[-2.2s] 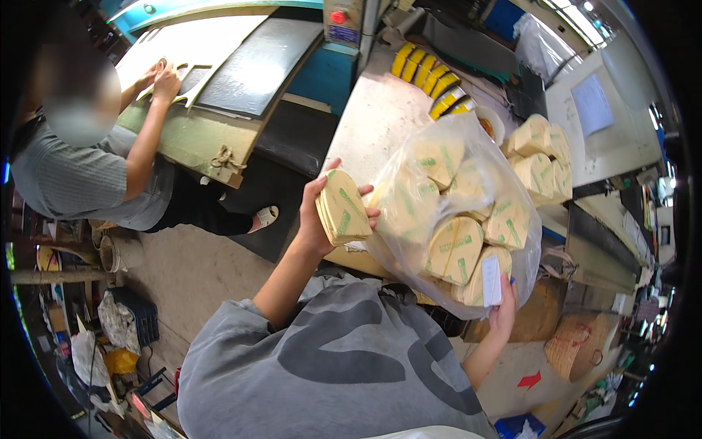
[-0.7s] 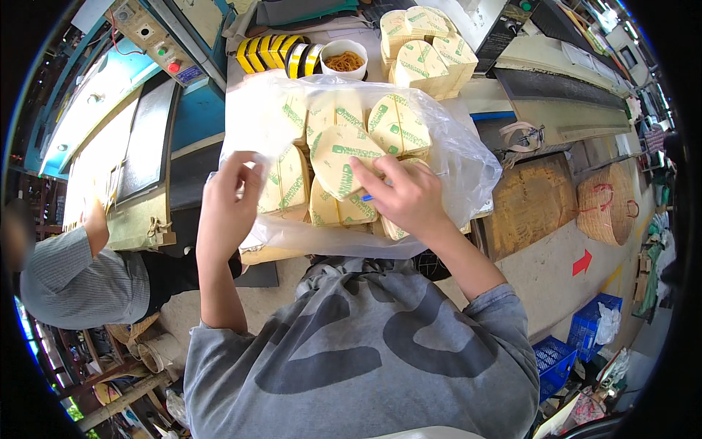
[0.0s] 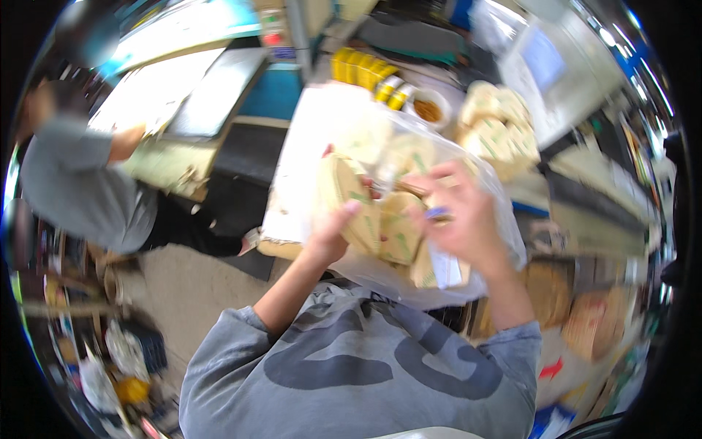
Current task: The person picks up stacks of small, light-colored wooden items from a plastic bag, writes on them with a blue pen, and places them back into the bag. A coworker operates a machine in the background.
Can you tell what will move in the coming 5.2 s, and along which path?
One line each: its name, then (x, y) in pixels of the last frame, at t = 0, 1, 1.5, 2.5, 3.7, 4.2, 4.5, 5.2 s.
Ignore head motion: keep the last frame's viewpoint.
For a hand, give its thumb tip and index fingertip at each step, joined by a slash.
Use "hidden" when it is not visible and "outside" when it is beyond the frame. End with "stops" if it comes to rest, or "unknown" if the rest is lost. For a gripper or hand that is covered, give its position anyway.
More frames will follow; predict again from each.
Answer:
stack of beige cut pieces with green print: (351, 203) (398, 220) (398, 222) (420, 223) (354, 212) (300, 184) (293, 205) (281, 212)
blue pen: (438, 213) (439, 105) (484, 100) (448, 253) (397, 233) (338, 252) (340, 225) (328, 238)
left hand: (356, 202)/(338, 152) (414, 255)/(416, 204) (398, 251)/(410, 191) (408, 234)/(411, 205) (344, 223)/(330, 202) (268, 175)/(291, 166) (270, 192)/(293, 187) (268, 199)/(282, 193)
right hand: (413, 207)/(415, 179) (436, 108)/(441, 107) (465, 92)/(466, 102) (425, 238)/(440, 214) (383, 217)/(385, 167) (327, 244)/(310, 225) (305, 227)/(315, 218) (295, 249)/(304, 231)

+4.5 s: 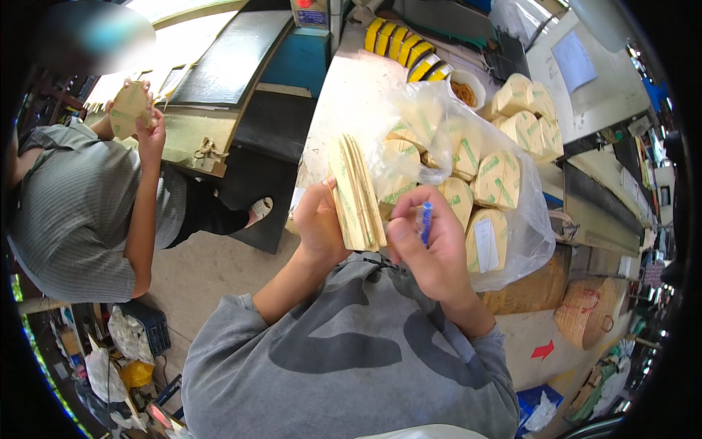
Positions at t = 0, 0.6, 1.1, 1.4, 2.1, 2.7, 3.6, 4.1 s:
stack of beige cut pieces with green print: (356, 193) (352, 204) (351, 204) (353, 203) (347, 207) (350, 196) (355, 195) (373, 197)
blue pen: (426, 222) (410, 234) (406, 235) (404, 234) (399, 240) (393, 226) (396, 228) (413, 235)
orange rubber band: hidden (333, 211) (332, 210) (332, 211) hidden hidden (340, 209) (352, 205)
left hand: (329, 178)/(355, 172) (333, 188)/(350, 182) (323, 187)/(343, 188) (317, 186)/(345, 184) (329, 189)/(346, 187) (328, 183)/(351, 188) (336, 187)/(354, 183) (346, 185)/(370, 182)
right hand: (387, 224)/(394, 212) (371, 246)/(383, 227) (373, 247)/(384, 231) (373, 240)/(384, 228) (372, 245)/(373, 235) (362, 235)/(372, 222) (366, 237)/(369, 217) (387, 235)/(392, 210)

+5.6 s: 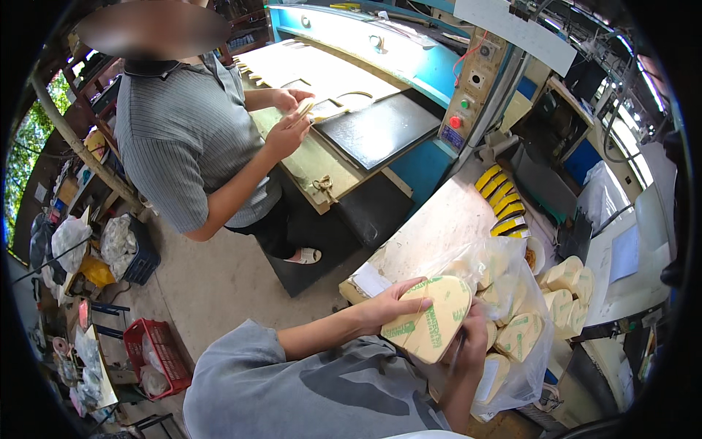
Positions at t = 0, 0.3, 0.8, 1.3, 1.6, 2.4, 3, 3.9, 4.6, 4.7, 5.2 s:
stack of beige cut pieces with green print: (430, 317) (430, 291) (435, 272) (457, 297) (459, 301) (470, 312) (485, 327) stops
blue pen: (457, 353) (454, 368) (458, 381) (484, 335) (446, 379) hidden hidden hidden hidden hidden hidden
clear plastic bag of beige stacks: (494, 324) (494, 324) (494, 324) (494, 324) (494, 324) (494, 324) (494, 324) (491, 320) (487, 312) (477, 306) (445, 293)
left hand: (432, 299)/(442, 289) (424, 276)/(434, 263) (430, 271)/(425, 259) (447, 310)/(439, 293) (453, 294)/(453, 287) (470, 306)/(474, 277) (464, 324)/(477, 312) (455, 254)/(456, 256) (397, 203)/(407, 221) (377, 187)/(384, 207) (319, 142)/(323, 159)
right hand: (463, 310)/(462, 285) (448, 336)/(447, 319) (476, 341)/(480, 316) (472, 332)/(476, 307) (473, 321)/(491, 301) (477, 332)/(492, 311) (485, 339)/(497, 324) (519, 395)/(535, 395) (537, 347)/(537, 351) (517, 366)/(521, 368) (482, 383)/(500, 378)

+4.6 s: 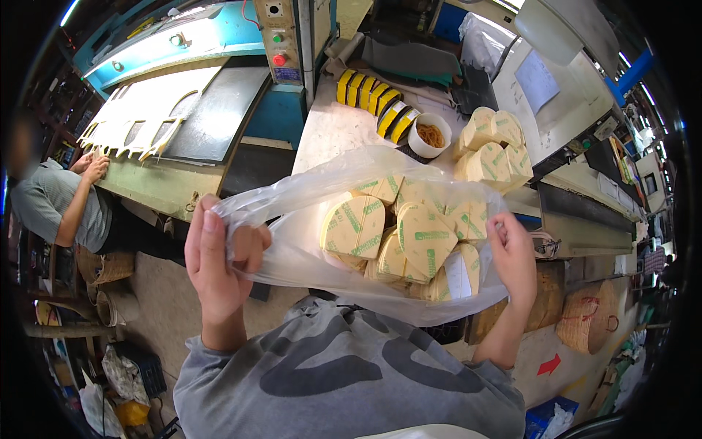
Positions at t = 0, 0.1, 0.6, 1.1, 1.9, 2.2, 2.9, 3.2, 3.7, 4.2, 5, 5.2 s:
blue pen: hidden hidden hidden (460, 245) (467, 238) (469, 216) hidden hidden hidden (389, 248) (414, 278) (420, 284)
clear plastic bag of beige stacks: (395, 236) (384, 232) (339, 241) (340, 250) (327, 259) (356, 254) (396, 273) (369, 246) (367, 251) (355, 253) (383, 253) (377, 235)
left hand: (206, 211)/(227, 220) (185, 209)/(202, 221) (126, 207)/(139, 218) (441, 293)/(446, 228) (393, 248)/(395, 186) (340, 219)/(358, 184) (447, 237)/(445, 206) (370, 261)/(389, 226) (381, 242)/(387, 221) (384, 219)/(377, 223) (372, 134)/(376, 149) (339, 139)/(343, 136)
right hand: (491, 225)/(495, 227) (487, 249)/(492, 247) (464, 282)/(479, 267) (444, 241)/(445, 225) (435, 252)/(458, 202) (449, 228)/(446, 204) (383, 233)/(388, 226) (392, 258)/(389, 238) (414, 248)/(396, 233) (402, 248)/(391, 239) (390, 262)/(398, 257) (403, 273)/(411, 272)

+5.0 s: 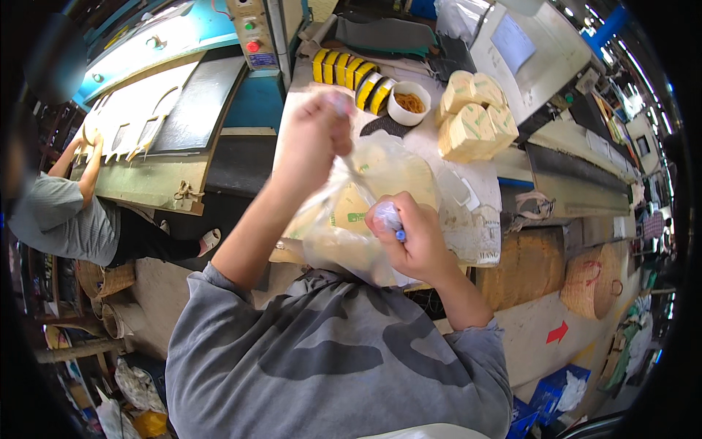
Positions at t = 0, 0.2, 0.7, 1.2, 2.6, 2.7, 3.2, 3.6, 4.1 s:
blue pen: (399, 234) (409, 243) (414, 257) (384, 248) (377, 191) (383, 198) hidden hidden hidden
clear plastic bag of beige stacks: (362, 209) (357, 195) (370, 210) (400, 202) (363, 216) (360, 210) (355, 206) (358, 204) (366, 207)
left hand: (340, 97)/(346, 110) (312, 111)/(315, 107) (307, 113)/(314, 122) (349, 209)/(358, 197) (346, 204)/(353, 174) (348, 195)/(353, 185) (354, 198)/(352, 187) (346, 183)/(353, 175) (347, 167)/(351, 185)
right hand: (372, 220)/(380, 214) (389, 232)/(398, 232) (399, 255)/(411, 253) (365, 229)/(382, 221) (352, 187)/(353, 188) (358, 199)/(357, 193) (371, 214)/(371, 197) (357, 220)/(354, 202) (357, 231)/(358, 216)

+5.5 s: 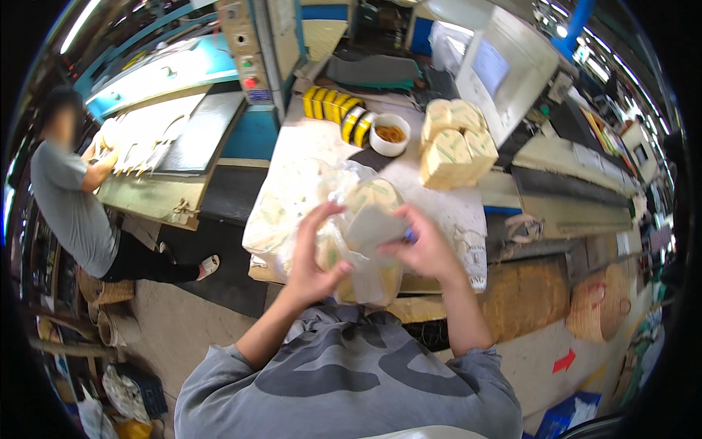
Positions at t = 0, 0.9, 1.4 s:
blue pen: (409, 235) (343, 215) (346, 272)
clear plastic bag of beige stacks: (327, 228) (306, 229) (311, 263)
flat gray-white card: (375, 228) (271, 300) (303, 311)
left hand: (357, 261)/(331, 205) (265, 278)/(279, 279) (300, 278)/(321, 283)
right hand: (376, 248)/(387, 219) (328, 242)/(341, 206) (319, 278)/(348, 280)

